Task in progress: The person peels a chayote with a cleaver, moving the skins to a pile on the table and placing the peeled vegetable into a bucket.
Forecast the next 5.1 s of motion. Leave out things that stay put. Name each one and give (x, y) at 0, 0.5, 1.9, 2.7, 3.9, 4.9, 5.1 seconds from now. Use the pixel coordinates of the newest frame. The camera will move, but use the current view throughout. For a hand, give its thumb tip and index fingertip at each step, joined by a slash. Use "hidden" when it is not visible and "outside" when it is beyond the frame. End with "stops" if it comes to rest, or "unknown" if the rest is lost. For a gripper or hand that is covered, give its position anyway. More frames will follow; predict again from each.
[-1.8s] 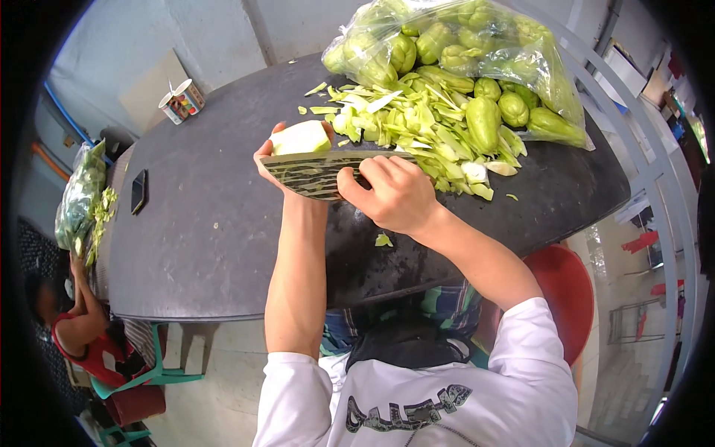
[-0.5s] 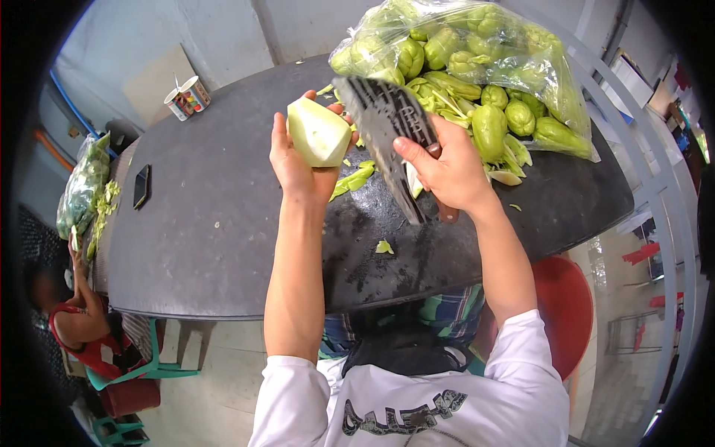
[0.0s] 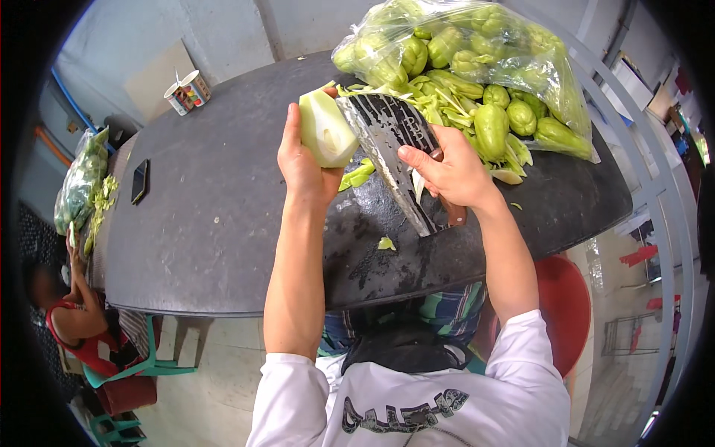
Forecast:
cleaver with dark blade: (393, 148) (390, 133) (314, 173) (308, 155) (387, 120) (476, 148) (518, 155)
peeled chayote piece: (326, 130) (356, 143) (295, 137) (312, 135) (333, 140) (365, 163) (372, 161)
left hand: (290, 105)/(330, 91) (314, 114)/(352, 103) (244, 139)/(282, 110) (265, 133)/(301, 114) (305, 119)/(338, 109) (374, 143)/(384, 130) (366, 127)/(394, 130)
right hand: (398, 150)/(408, 155) (391, 140)/(400, 152) (351, 193)/(355, 185) (345, 179)/(347, 168) (395, 131)/(397, 115) (508, 181)/(500, 155) (531, 193)/(538, 166)

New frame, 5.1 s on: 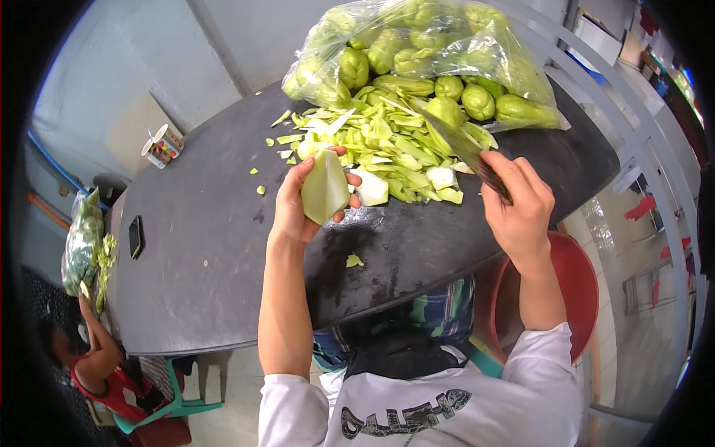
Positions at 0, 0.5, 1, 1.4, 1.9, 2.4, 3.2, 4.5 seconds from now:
cleaver with dark blade: (464, 148) (507, 198) (665, 234) (650, 233) (635, 208) (617, 210) (269, 210) (316, 133)
peeled chayote piece: (324, 187) (319, 176) (521, 311) hidden hidden hidden hidden hidden
whole green chayote: (445, 118) (445, 118) (445, 118) (445, 118) (445, 118) (444, 111) (274, 162) (279, 186)
left hand: (309, 157)/(342, 151) (302, 160)/(322, 152) (519, 291)/(531, 296) (513, 288)/(519, 292) (440, 137)/(429, 98) (441, 127)/(422, 90) (264, 162)/(279, 151) (288, 194)/(286, 163)
right hand: (488, 182)/(487, 154) (499, 195)/(501, 182) (647, 238)/(649, 241) (636, 239)/(638, 245) (618, 220)/(620, 223) (600, 225)/(604, 224) (307, 208)/(285, 195) (353, 141)/(348, 140)

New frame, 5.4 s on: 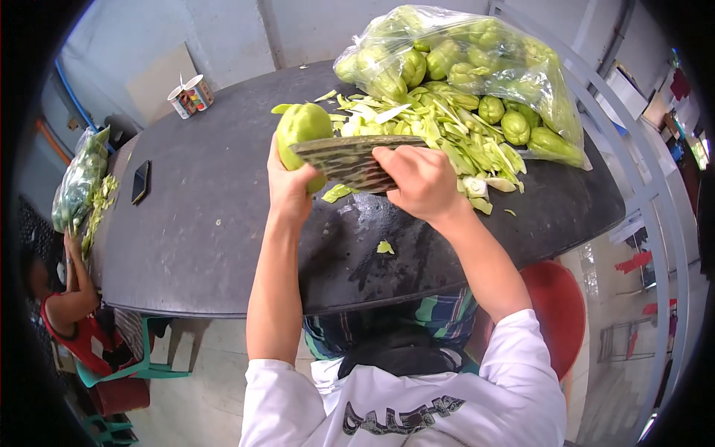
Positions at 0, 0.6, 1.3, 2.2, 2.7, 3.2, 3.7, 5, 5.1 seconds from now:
cleaver with dark blade: (349, 162) (333, 180) (379, 115) (376, 138) (367, 159) (398, 107) (346, 174) (348, 186) (343, 190)
whole green chayote: (304, 136) (328, 138) (341, 148) (317, 144) (337, 145) (326, 154) (315, 143) stops
left hand: (325, 153)/(304, 120) (347, 166)/(310, 128) (362, 181)/(329, 129) (308, 154)/(324, 131) (365, 177)/(332, 125) (334, 165)/(326, 130) (283, 141)/(322, 131) (292, 145)/(315, 118) (290, 145)/(312, 119)
right hand: (389, 168)/(380, 152) (371, 176)/(365, 165) (412, 133)/(408, 126) (406, 158)/(399, 140) (397, 170)/(389, 147) (424, 131)/(429, 125) (387, 180)/(377, 164) (389, 191)/(380, 172) (385, 191)/(377, 180)

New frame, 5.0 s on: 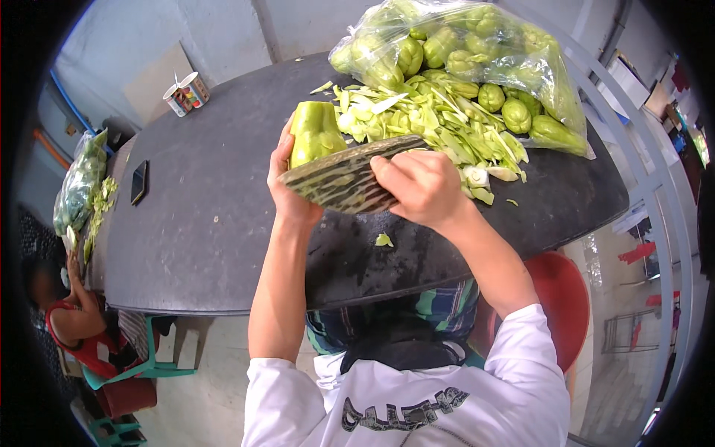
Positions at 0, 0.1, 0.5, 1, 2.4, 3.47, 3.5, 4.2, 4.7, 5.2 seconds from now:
cleaver with dark blade: (344, 179) (339, 183) (354, 158) (349, 154) (391, 147) (386, 149) (379, 155) (367, 146) (389, 120) (413, 112)
whole green chayote: (316, 136) (313, 138) (307, 153) (312, 151) (331, 195) (341, 207) (341, 209) (344, 197) (350, 174) (358, 169)
left hand: (285, 139)/(309, 110) (283, 138)/(306, 111) (273, 138)/(310, 119) (280, 135)/(305, 112) (307, 183)/(353, 155) (340, 174)/(352, 170) (339, 174)/(349, 172) (338, 162)/(353, 159) (330, 134)/(362, 139) (331, 133)/(366, 133)
right hand: (387, 183)/(376, 163) (382, 183)/(373, 171) (392, 159)/(388, 155) (385, 164)/(379, 154) (400, 161)/(409, 172) (392, 169)/(398, 165) (389, 172)/(395, 167) (380, 170)/(390, 160) (393, 152)/(395, 132) (403, 149)/(403, 126)

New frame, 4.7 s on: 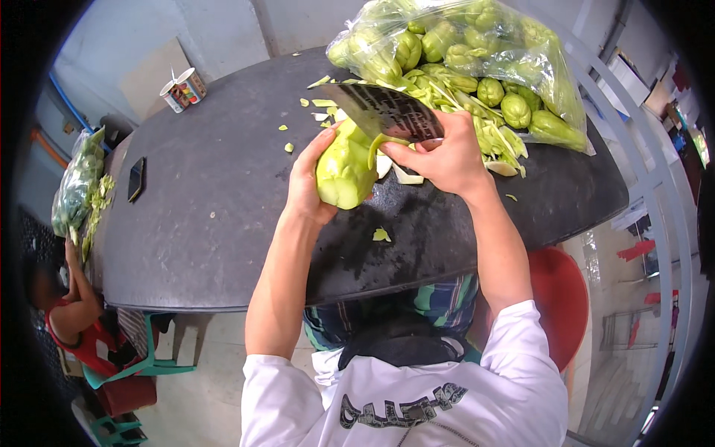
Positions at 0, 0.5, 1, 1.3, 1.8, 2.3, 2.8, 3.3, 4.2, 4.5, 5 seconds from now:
cleaver with dark blade: (385, 113) (409, 104) (389, 132) (405, 116) (401, 53) (323, 146) (333, 134) (335, 135) (328, 147) (336, 139) (338, 124)
whole green chayote: (346, 168) (354, 163) (355, 193) (350, 168) (310, 142) (312, 114) (309, 129) (308, 127) (296, 135) (293, 132) (302, 131)
left hand: (325, 128)/(358, 133) (327, 127)/(362, 127) (355, 151)/(373, 145) (341, 136)/(360, 131) (281, 129)/(321, 115) (283, 113)/(316, 101) (279, 121)/(312, 109) (276, 117)/(307, 101) (265, 129)/(295, 110) (262, 123)/(292, 105) (269, 118)/(301, 101)
right hand: (389, 146)/(391, 125) (400, 142)/(399, 119) (392, 173)/(393, 151) (397, 162)/(399, 139) (406, 88)/(423, 76) (361, 146)/(364, 140) (366, 138)/(371, 137) (373, 137)/(376, 138) (361, 152)/(364, 149) (373, 144)/(373, 143) (376, 130)/(376, 129)

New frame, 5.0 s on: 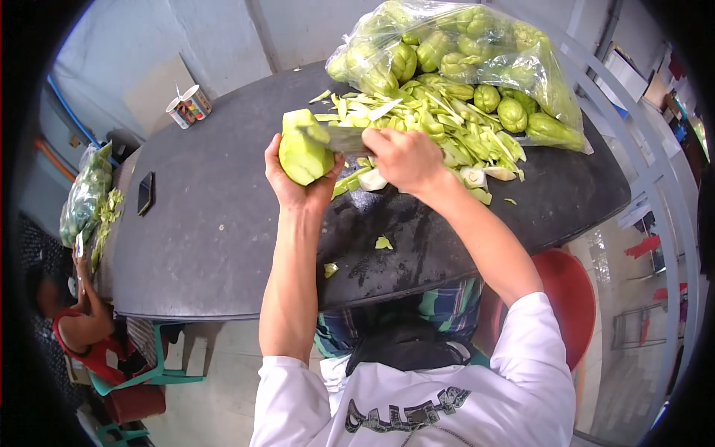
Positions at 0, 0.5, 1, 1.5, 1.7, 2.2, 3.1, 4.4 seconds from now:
cleaver with dark blade: (338, 140) (333, 180) (321, 186) (345, 153) (346, 161) (351, 134) (354, 145) (357, 135)
left hand: (273, 136)/(303, 119) (270, 146)/(312, 126) (271, 154)/(310, 136) (263, 147)/(296, 122) (258, 148)/(292, 121) (260, 144)/(301, 115) (266, 144)/(309, 117) (270, 145)/(316, 118)
right hand: (375, 144)/(374, 143) (364, 180)/(367, 177) (352, 185)/(353, 179) (374, 156)/(375, 156) (375, 158)/(376, 161) (385, 145)/(384, 147) (387, 148)/(386, 150) (385, 141)/(385, 141)

